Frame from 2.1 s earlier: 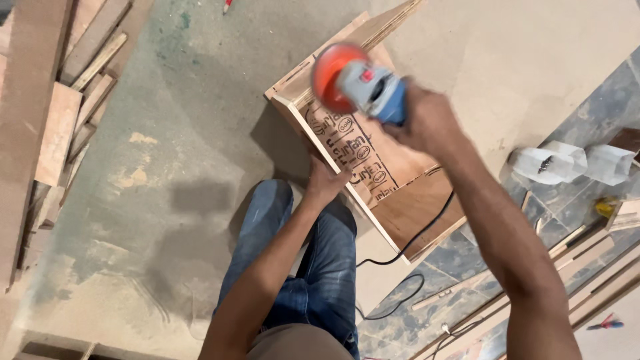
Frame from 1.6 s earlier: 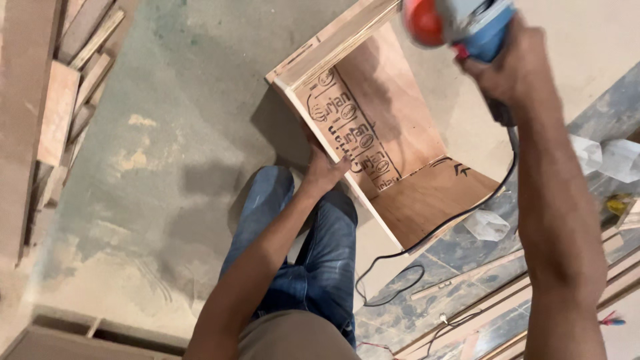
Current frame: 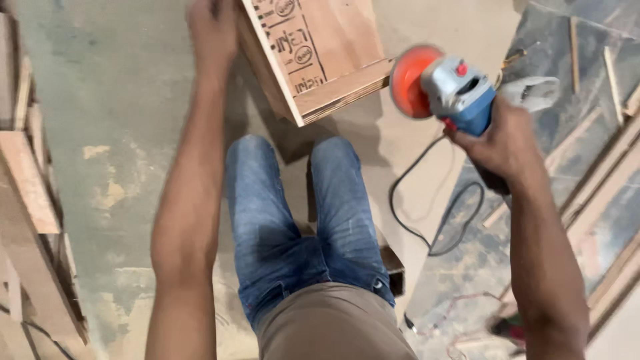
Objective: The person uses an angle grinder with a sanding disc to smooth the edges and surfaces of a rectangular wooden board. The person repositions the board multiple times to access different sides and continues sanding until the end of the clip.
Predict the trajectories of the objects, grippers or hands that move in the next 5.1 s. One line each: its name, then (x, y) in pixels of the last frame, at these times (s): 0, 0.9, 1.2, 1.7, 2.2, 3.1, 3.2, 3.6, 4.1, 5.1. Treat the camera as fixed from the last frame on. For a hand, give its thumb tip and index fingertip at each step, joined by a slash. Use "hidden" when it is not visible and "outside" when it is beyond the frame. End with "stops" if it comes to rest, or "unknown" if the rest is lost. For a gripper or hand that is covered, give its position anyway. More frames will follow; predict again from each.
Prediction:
blue angle grinder with orange sanding disc: (470, 105) (433, 120) (496, 88) (401, 162) (480, 115) (478, 199) (479, 198) (485, 205) (493, 167) (478, 109)
open plywood box with rectangular top board: hidden (308, 76) (308, 76) (308, 76) (308, 76) (308, 76) (308, 76) (327, 55) (357, 28) (365, 15)
right hand: (448, 127)/(483, 94) (416, 124)/(447, 95) (465, 96)/(495, 76) (382, 141)/(405, 104) (444, 111)/(471, 84) (447, 165)/(458, 154) (447, 166)/(459, 154) (440, 169)/(451, 157) (431, 157)/(438, 149) (410, 142)/(406, 144)

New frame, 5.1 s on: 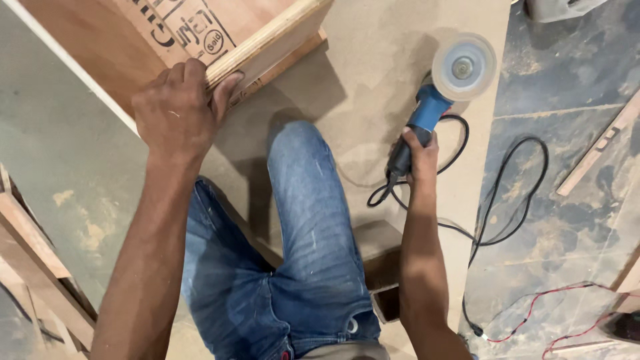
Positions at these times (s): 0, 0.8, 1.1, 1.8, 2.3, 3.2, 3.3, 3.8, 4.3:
blue angle grinder with orange sanding disc: (430, 110) (377, 136) stops
open plywood box with rectangular top board: (185, 40) (196, 53) (212, 49) outside outside (211, 28) (209, 33) (179, 21) outside
left hand: (235, 80)/(197, 88) (249, 92)/(229, 79) (248, 100)/(229, 81) (221, 104)/(207, 82) (285, 110)/(264, 70) (352, 90)/(320, 46) (352, 90)/(319, 45) (87, 80)/(51, 65) outside
right hand: (411, 129)/(412, 128) (364, 108)/(364, 102) (331, 61)/(313, 62) outside outside outside outside outside outside

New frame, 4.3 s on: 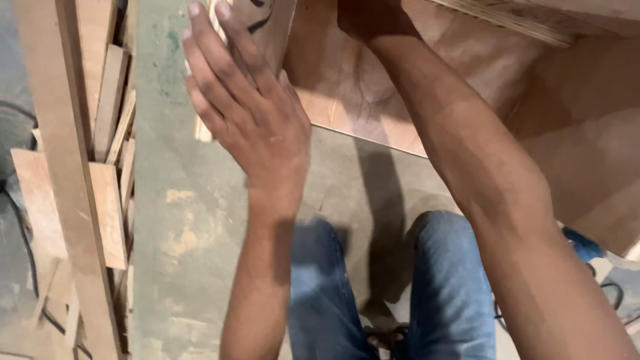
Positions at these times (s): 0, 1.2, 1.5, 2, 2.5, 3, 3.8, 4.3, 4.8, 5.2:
blue angle grinder with orange sanding disc: (582, 243) (582, 243) (582, 243) (582, 243) (582, 243) (582, 243) (582, 243) (524, 217) outside outside
open plywood box with rectangular top board: (440, 85) (391, 80) (379, 71) (372, 120) (363, 125) (343, 67) (349, 169) (355, 201) (348, 169) (335, 165)
left hand: (259, 69)/(216, 20) (198, 36)/(183, 20) (196, 17)/(178, 11) (233, 215)/(220, 200) (233, 197)/(228, 184) (292, 144)/(236, 169) (465, 220)/(456, 176) (465, 253)/(451, 204) (443, 219)/(461, 191) (382, 233)/(412, 218)
right hand: (346, 11)/(345, 9) (465, 150)/(483, 132) (581, 92)/(596, 93) (491, 218)/(489, 213) (500, 216)/(493, 206) (509, 142)/(510, 141) (511, 263)/(499, 258) (486, 205)/(488, 204) (626, 242)/(604, 226) outside

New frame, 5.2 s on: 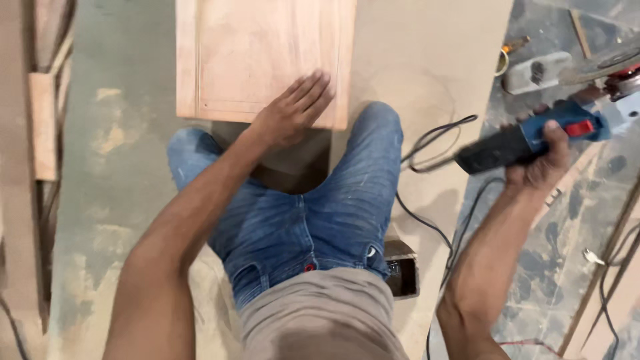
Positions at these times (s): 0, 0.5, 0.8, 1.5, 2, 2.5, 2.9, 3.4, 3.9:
blue angle grinder with orange sanding disc: (560, 127) (347, 66) (245, 41) (132, 111) (198, 40) outside outside outside outside
open plywood box with rectangular top board: (265, 45) (209, 44) stops
left hand: (310, 112)/(329, 87) (156, 124)/(123, 97) (189, 146)/(170, 130) (178, 171)/(163, 156) (200, 141)/(173, 123) (243, 129)/(226, 97) (242, 123)/(226, 90) (241, 124)/(227, 91) (251, 136)/(223, 102)
right hand: (553, 126)/(550, 108) (405, 26)/(408, 22) (300, 45)/(314, 15) (261, 113)/(250, 71) (309, 67)/(312, 17) outside outside outside outside

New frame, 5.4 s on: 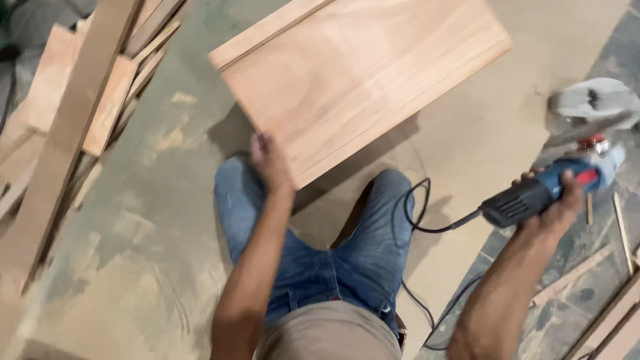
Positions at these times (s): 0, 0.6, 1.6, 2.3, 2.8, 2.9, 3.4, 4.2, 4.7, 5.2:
blue angle grinder with orange sanding disc: (565, 180) (520, 200) (497, 199) (495, 199) (526, 295) (517, 309) (468, 285) (424, 245) (431, 243) (433, 243)
open plywood box with rectangular top board: (355, 75) (383, 77) (383, 77) (383, 77) (405, 69) (416, 74) (482, 113) (512, 112) stops
left hand: (266, 135)/(271, 133) (388, 193)/(381, 174) (334, 183)/(325, 180) (296, 147)/(293, 136) (334, 142)/(371, 118) (345, 150)/(385, 122) (429, 195)/(458, 159) (439, 183)/(464, 174) stops
right hand: (569, 176)/(551, 168) (523, 203)/(505, 187) (501, 199)/(487, 185) (499, 197)/(484, 184) (536, 307)/(519, 280) (527, 318)/(513, 294) (489, 293)/(466, 275) (430, 241)/(418, 237) (438, 238)/(424, 233) (436, 237)/(423, 234)

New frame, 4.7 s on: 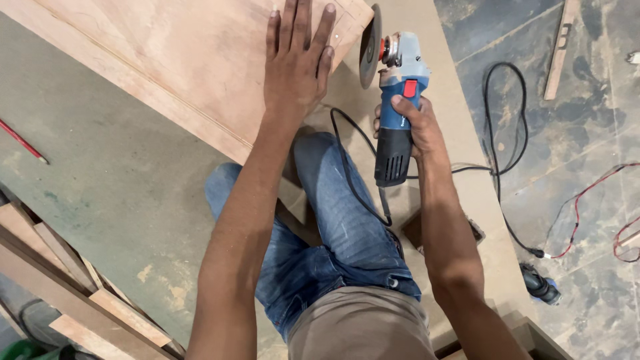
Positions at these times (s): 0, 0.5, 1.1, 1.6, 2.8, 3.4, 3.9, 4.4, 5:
blue angle grinder with orange sanding disc: (400, 100) (402, 97) (399, 98) (431, 58) (411, 81) (368, 119) (342, 143) (447, 102) (451, 97)
left hand: (329, 49)/(330, 5) (331, 48)/(331, 6) (307, 65)/(309, 23) (295, 80)/(295, 39) (291, 74)/(291, 37) (280, 74)/(282, 33) (274, 72)/(265, 35) (311, 87)/(294, 49) (320, 98)/(309, 62)
right hand: (396, 98)/(387, 93) (394, 97)/(388, 94) (393, 100)/(386, 96) (422, 69)/(415, 63) (402, 86)/(400, 85) (363, 115)/(356, 118) (333, 146)/(329, 143) (438, 109)/(429, 99) (442, 108)/(434, 104)

